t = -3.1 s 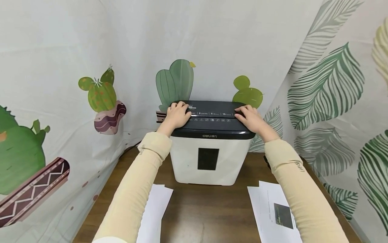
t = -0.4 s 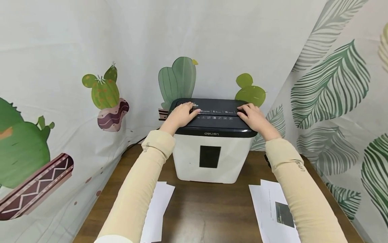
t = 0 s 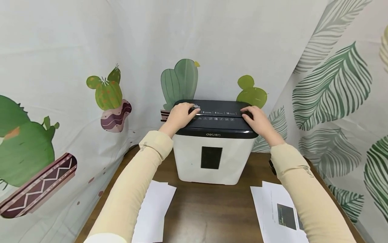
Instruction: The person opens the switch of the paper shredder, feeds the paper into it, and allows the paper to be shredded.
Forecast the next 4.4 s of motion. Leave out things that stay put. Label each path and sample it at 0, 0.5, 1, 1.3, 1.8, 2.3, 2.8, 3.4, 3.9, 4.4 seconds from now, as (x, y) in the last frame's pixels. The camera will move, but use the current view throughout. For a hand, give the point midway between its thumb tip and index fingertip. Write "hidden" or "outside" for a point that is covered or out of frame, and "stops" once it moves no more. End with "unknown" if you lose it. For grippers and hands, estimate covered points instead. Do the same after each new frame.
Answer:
white paper sheet: (153, 210) (153, 210) (153, 210) (153, 210) (153, 210) (153, 210) (148, 205) (151, 205) (151, 205) (153, 202)
left hand: (198, 107) (195, 117) (182, 125) (169, 133) (156, 163) (146, 191) (139, 204) (138, 208) (138, 207) (143, 203)
right hand: (244, 113) (246, 117) (246, 122) (249, 125) (243, 135) (208, 168) (194, 187) (187, 198) (191, 199) (191, 195)

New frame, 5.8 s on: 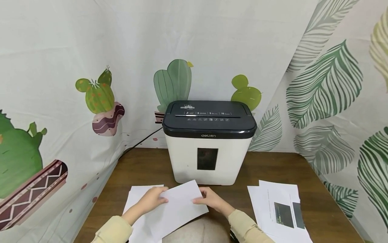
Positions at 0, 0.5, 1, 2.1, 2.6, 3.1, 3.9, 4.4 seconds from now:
white paper sheet: (175, 209) (179, 206) (184, 204) (200, 185) (199, 183) (199, 179) (200, 169) (202, 158)
left hand: (170, 197) (175, 198) (173, 196) (180, 183) (185, 182) (185, 177) (185, 165) (185, 157)
right hand: (193, 199) (195, 204) (200, 203) (216, 187) (217, 183) (216, 181) (218, 173) (221, 164)

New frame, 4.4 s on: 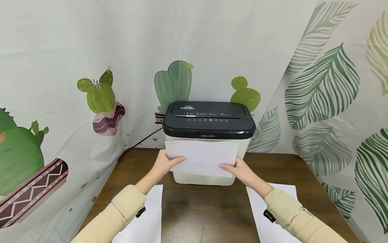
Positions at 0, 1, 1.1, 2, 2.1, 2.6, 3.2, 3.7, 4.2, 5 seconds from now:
white paper sheet: (202, 158) (204, 127) (204, 123) (208, 98) (209, 97) (207, 97) (208, 101) (207, 103) (207, 106) (207, 112)
left hand: (185, 157) (183, 124) (183, 121) (188, 97) (189, 95) (188, 95) (189, 100) (187, 98) (187, 104) (187, 108)
right hand: (220, 164) (224, 134) (225, 131) (235, 104) (236, 102) (233, 102) (232, 108) (233, 105) (238, 103) (233, 108)

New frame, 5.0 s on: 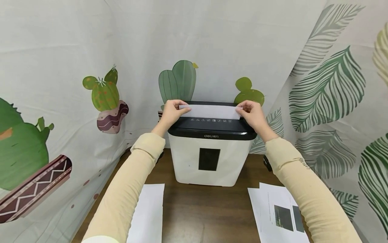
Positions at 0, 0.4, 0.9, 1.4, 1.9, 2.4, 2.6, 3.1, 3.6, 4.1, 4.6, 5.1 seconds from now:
left hand: (191, 108) (191, 108) (191, 108) (189, 109) (181, 112) (165, 119) (161, 128) (155, 151) (157, 171) (150, 179) (146, 187) (149, 192)
right hand: (238, 108) (236, 111) (236, 111) (236, 113) (237, 115) (237, 124) (237, 127) (230, 146) (217, 169) (216, 175) (212, 182) (210, 186)

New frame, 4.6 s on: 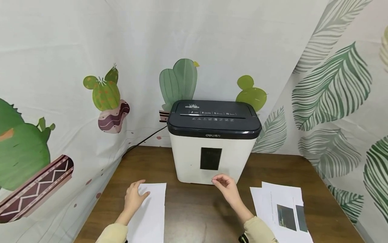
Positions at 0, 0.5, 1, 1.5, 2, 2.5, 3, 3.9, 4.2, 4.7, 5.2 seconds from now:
white paper sheet: (147, 213) (147, 213) (146, 213) (148, 213) (148, 214) (147, 216) (149, 216) (154, 208) (156, 205) (164, 198) (171, 192)
left hand: (148, 187) (151, 192) (151, 191) (150, 194) stops
right hand: (214, 181) (212, 186) (209, 190) (210, 189) (210, 190) (204, 197) (193, 206) (197, 205) (196, 205) (196, 201) (198, 197)

